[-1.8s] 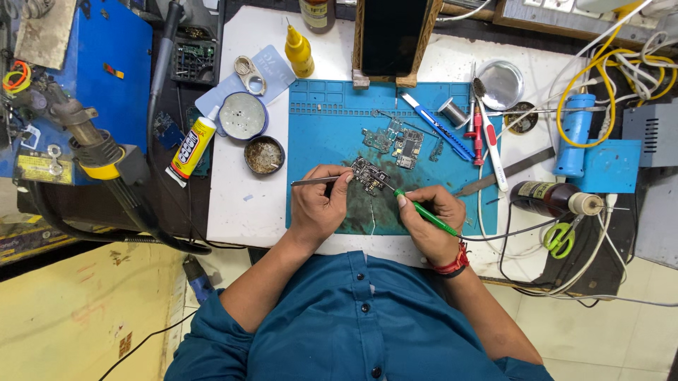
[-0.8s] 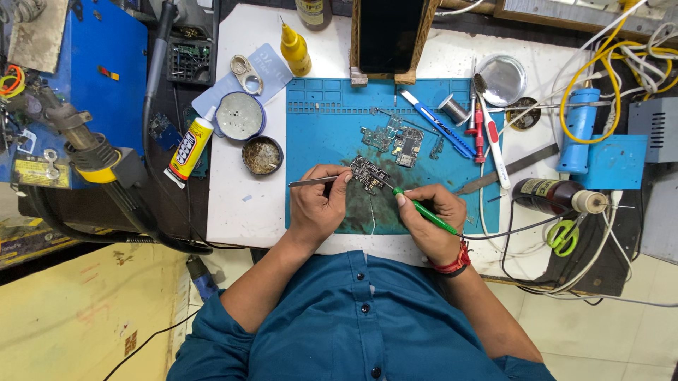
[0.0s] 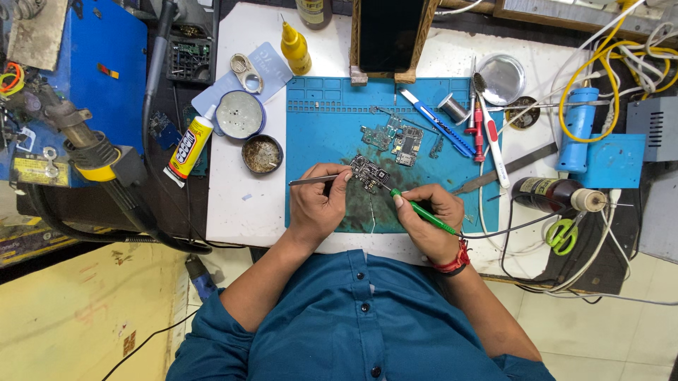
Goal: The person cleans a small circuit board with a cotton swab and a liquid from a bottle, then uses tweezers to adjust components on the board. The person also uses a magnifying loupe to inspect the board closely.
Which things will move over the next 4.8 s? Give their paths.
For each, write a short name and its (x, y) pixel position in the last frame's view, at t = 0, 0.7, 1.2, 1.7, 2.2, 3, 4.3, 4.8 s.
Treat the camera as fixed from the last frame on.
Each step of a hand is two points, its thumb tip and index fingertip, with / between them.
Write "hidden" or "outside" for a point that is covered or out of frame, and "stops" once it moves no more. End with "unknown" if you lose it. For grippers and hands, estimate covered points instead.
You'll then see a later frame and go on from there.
green soldering iron: (422, 212) (422, 211) (421, 212) (420, 210) (420, 210) (421, 212) (423, 213) (447, 259)
right hand: (399, 199)/(406, 198) (400, 198)/(405, 197) (397, 200)/(404, 197) (399, 198)/(405, 195) (398, 198)/(405, 195) (397, 200)/(403, 197) (400, 200)/(407, 199) (429, 237)/(434, 238)

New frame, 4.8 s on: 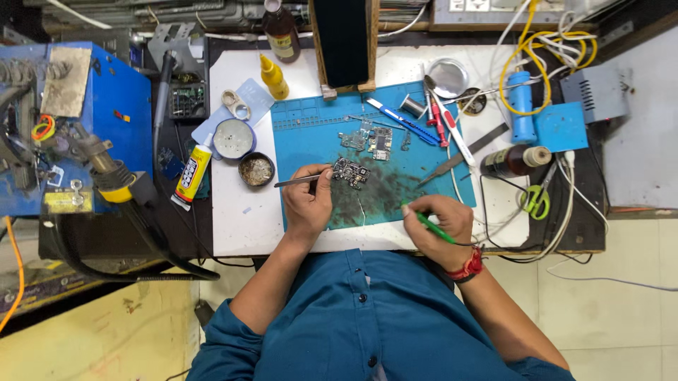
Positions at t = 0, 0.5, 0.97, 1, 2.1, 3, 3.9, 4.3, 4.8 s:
green soldering iron: (428, 224) outside outside outside (666, 104) (659, 102) (658, 101) (612, 103) (612, 103)
metal tweezers: (300, 180) (297, 185) (299, 183) (299, 182) (300, 173) (297, 173) (296, 174) (295, 176) (287, 170)
left hand: (329, 169)/(328, 168) (328, 175)/(328, 172) (332, 172)/(331, 170) (332, 172)/(332, 169) (331, 164)/(330, 163) (330, 163)/(329, 162) (329, 166)/(327, 164) (327, 166)/(326, 166) (301, 170)/(319, 173)
right hand: (408, 208)/(413, 208) outside (673, 109)/(663, 108) (671, 106)/(661, 105) (677, 91)/(639, 99) outside/(635, 100) (666, 80)/(630, 95) (671, 150)/(653, 156) (442, 114)/(449, 103)

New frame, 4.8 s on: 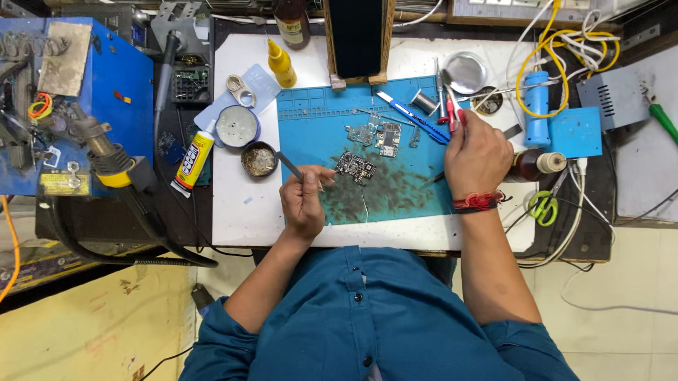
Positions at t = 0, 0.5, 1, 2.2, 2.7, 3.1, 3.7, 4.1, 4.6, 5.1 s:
metal tweezers: (296, 171) (287, 179) (297, 178) (290, 167) (300, 150) stops
red and white toothbrush: (460, 114) (402, 178) (394, 197) (421, 206) (431, 209) (428, 206) (416, 207) (406, 200) (400, 188) (414, 207)
left hand: (309, 172)/(328, 176) (307, 171)/(313, 155) (320, 166)/(323, 162) (310, 163)/(317, 157) (362, 187)/(329, 151) (366, 201)/(348, 152) (357, 197)/(348, 159) stops
right hand: (456, 120)/(465, 108) (391, 184)/(385, 170) (381, 204)/(367, 185) (401, 209)/(404, 192) (405, 200)/(404, 187) (400, 200)/(396, 185) (379, 194)/(375, 185) (379, 189)/(371, 179) (375, 179)/(370, 169) (384, 191)/(376, 180)

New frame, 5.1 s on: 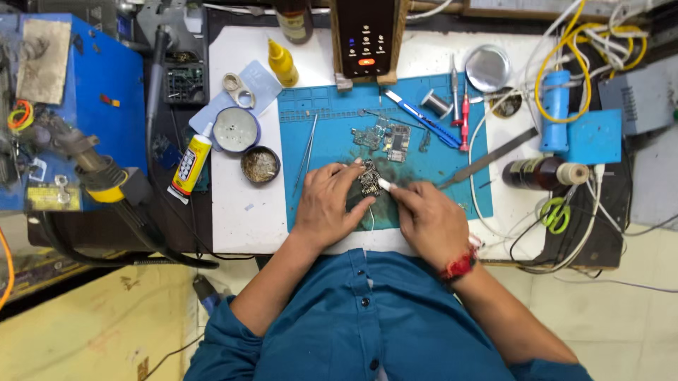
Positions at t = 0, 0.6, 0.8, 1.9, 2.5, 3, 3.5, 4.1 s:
red and white toothbrush: (427, 213) (412, 197) (414, 206) (413, 202) (424, 212) (434, 178) stops
left hand: (373, 200)/(361, 164) (371, 201)/(360, 167) (370, 201)/(359, 166) (367, 200)/(358, 166) (366, 200)/(361, 166) (360, 201)/(362, 165) (319, 194)/(308, 188) (302, 198)/(299, 196)
right hand: (397, 196)/(389, 185) (383, 193)/(377, 178) (383, 195)/(374, 184) (380, 192)/(374, 180) (391, 204)/(383, 194) (444, 145)/(447, 135) (401, 214)/(403, 208) (383, 229)/(384, 220)

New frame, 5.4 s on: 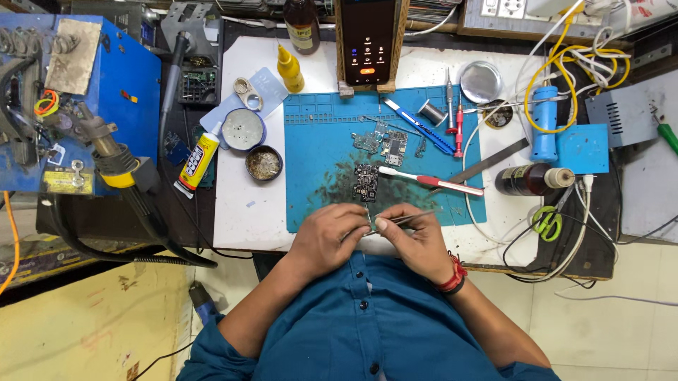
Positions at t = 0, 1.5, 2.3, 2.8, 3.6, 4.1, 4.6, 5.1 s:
metal tweezers: (408, 217) (395, 217) (312, 173) (310, 177) (316, 177) stops
brown bottle with white cap: (532, 180) (532, 180) (514, 191) (413, 205) (409, 201) (407, 199) (406, 201) (411, 203)
left hand: (366, 231)/(364, 223) (370, 213)/(375, 198) (334, 185)/(328, 174) (335, 184)/(328, 173) (337, 185)/(331, 175) stops
right hand: (383, 224)/(381, 223) (382, 234)/(394, 211) (492, 199)/(539, 173) (400, 218)/(421, 185) (399, 216)/(415, 185) (398, 214)/(412, 181) (397, 215)/(411, 182) (399, 219)/(416, 184)

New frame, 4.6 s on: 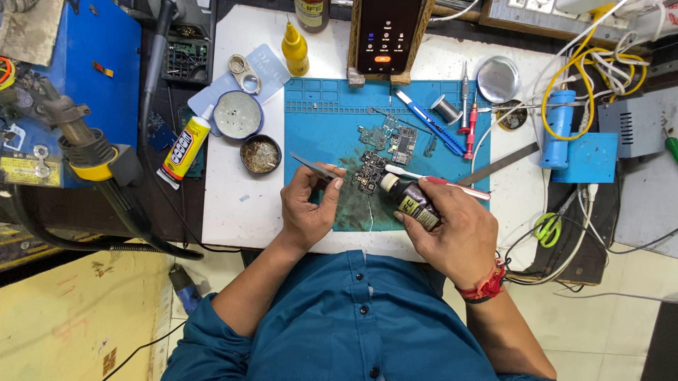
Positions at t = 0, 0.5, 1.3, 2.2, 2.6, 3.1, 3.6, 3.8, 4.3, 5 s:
metal tweezers: (316, 167) (318, 167) (317, 166) (317, 167) (315, 165) (331, 148) (325, 145) stops
red and white toothbrush: (436, 182) (436, 182) (436, 182) (436, 182) (436, 182) (436, 182) (441, 181) (439, 188) (416, 198) (417, 194)
brown bottle with white cap: (413, 203) (418, 206) (414, 216) (413, 216) (521, 196) (555, 188) stops
small round black flux tin: (261, 155) (261, 155) (261, 155) (261, 155) (261, 155) (261, 155) (264, 150) (272, 145) stops
left hand: (339, 180)/(333, 170) (340, 181)/(334, 171) (341, 180)/(334, 171) (340, 180)/(334, 171) (339, 179)/(333, 170) (329, 172)/(326, 167) (324, 173)/(306, 154) (368, 195)/(353, 172) (374, 194)/(359, 171) (375, 195)/(360, 170)
right hand: (402, 218)/(420, 184) (404, 222)/(426, 187) (402, 231)/(421, 195) (401, 232)/(418, 196) (502, 206)/(554, 178) (532, 193)/(612, 197) (417, 187)/(413, 170) (415, 189)/(406, 175) (387, 186)/(381, 175) (389, 185)/(383, 177)

